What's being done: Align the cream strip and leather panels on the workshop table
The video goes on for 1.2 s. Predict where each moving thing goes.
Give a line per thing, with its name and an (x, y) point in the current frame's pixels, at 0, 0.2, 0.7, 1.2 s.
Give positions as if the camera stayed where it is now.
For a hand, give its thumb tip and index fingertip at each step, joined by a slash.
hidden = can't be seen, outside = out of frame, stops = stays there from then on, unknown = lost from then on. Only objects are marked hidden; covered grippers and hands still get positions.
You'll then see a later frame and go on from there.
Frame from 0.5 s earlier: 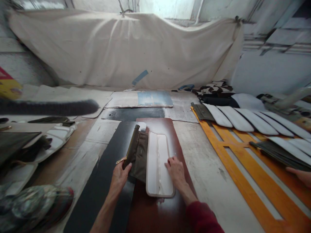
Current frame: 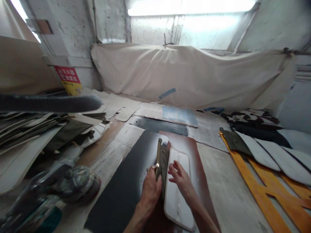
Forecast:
black leather sheet: (131, 181) (131, 181) (131, 181) (141, 182)
left hand: (161, 176)/(159, 167) (171, 183)/(167, 170) (126, 171)/(122, 165) (127, 175)/(126, 164)
right hand: (170, 168)/(173, 162) (164, 164)/(167, 159) (177, 172)/(174, 164) (179, 171)/(175, 165)

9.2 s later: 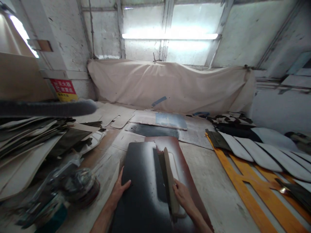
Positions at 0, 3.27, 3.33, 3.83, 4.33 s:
cream strip with attached olive zipper panel: (171, 181) (161, 172) (161, 173) (172, 179) (173, 180)
black leather sheet: (142, 184) (155, 86) (155, 99) (142, 174) (149, 180)
left hand: (130, 177)/(124, 166) (128, 70)/(127, 64) (133, 81)/(128, 73) (126, 163)/(116, 152) (137, 174)/(129, 163)
right hand: (173, 184)/(169, 184) (159, 183)/(156, 167) (160, 182)/(157, 168) (175, 172)/(173, 170) (176, 173)/(173, 173)

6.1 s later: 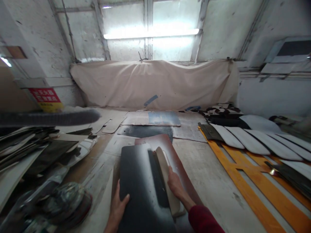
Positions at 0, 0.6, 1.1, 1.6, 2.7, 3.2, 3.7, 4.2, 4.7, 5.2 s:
cream strip with attached olive zipper panel: (167, 179) (163, 181) (172, 182) (171, 183) (175, 187) (171, 185) (171, 180) (172, 171) stops
black leather sheet: (141, 189) (145, 188) (146, 196) (151, 203) (151, 198) (149, 194) (144, 183) (146, 174) stops
reddish-brown leather sheet: (181, 175) (181, 175) (181, 175) (181, 175) (181, 175) (181, 175) (181, 175) (181, 175) (184, 162) (185, 163)
left hand: (128, 193)/(119, 179) (129, 191)/(124, 175) (134, 178)/(132, 169) (131, 221)/(123, 198) outside/(128, 211) outside/(129, 211) (128, 184)/(131, 172) (154, 144)/(153, 140) (156, 147)/(155, 143) (152, 149)/(153, 149)
right hand: (170, 174)/(167, 168) (169, 186)/(168, 179) (174, 220)/(171, 205) (172, 226)/(170, 206) (171, 216)/(171, 203) (171, 212)/(164, 205) (165, 187)/(161, 182) (166, 186)/(162, 184) (169, 184)/(162, 182) (168, 187)/(162, 183)

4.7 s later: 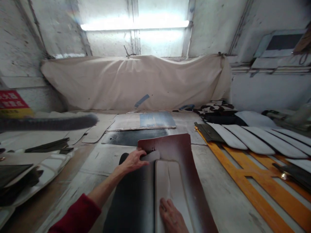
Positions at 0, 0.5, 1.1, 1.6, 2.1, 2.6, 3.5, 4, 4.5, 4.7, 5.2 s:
cream strip with attached olive zipper panel: (170, 193) (171, 195) (170, 194) (170, 193) (172, 196) (171, 200) (171, 220) (170, 221) (171, 219) (165, 223) (163, 230)
black leather sheet: (134, 194) (131, 201) (135, 197) (133, 198) (132, 198) outside stops
reddish-brown leather sheet: (187, 184) (189, 188) (188, 187) (190, 185) (191, 186) (195, 207) (195, 207) (195, 207) outside outside outside
left hand: (148, 161)/(147, 155) (141, 168)/(142, 168) (152, 158)/(153, 151) (141, 164)/(148, 160) (145, 157)/(147, 152) (135, 116)/(136, 114) outside outside outside outside outside
right hand: (167, 213)/(158, 209) (167, 218)/(159, 211) (165, 216)/(159, 210) (165, 217)/(159, 213) (166, 220)/(159, 212) (169, 222)/(160, 215) (192, 232)/(184, 210) unknown

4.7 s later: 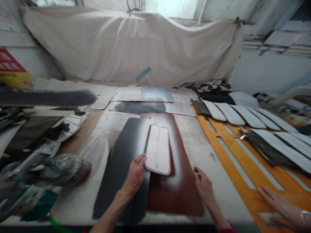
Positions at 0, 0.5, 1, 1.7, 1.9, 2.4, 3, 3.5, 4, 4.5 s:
cream strip with attached olive zipper panel: (158, 148) (157, 150) (160, 150) (163, 152) (163, 152) (161, 152) (160, 153) stops
black leather sheet: (126, 162) (126, 162) (126, 162) (126, 162) (126, 162) (126, 162) (126, 162) (132, 174) (128, 183) (124, 186)
left hand: (141, 167)/(147, 157) (143, 170)/(147, 157) (146, 169)/(150, 156) (150, 173)/(154, 161) (150, 173)/(154, 161) (158, 187)/(161, 176) unknown
right hand: (196, 172)/(194, 167) (193, 173)/(190, 169) (172, 176)/(171, 168) (189, 163)/(190, 159) (188, 164)/(188, 160) (188, 166)/(187, 160) (156, 168)/(154, 162) (158, 185)/(154, 165) (164, 181)/(155, 174) (163, 178)/(162, 183)

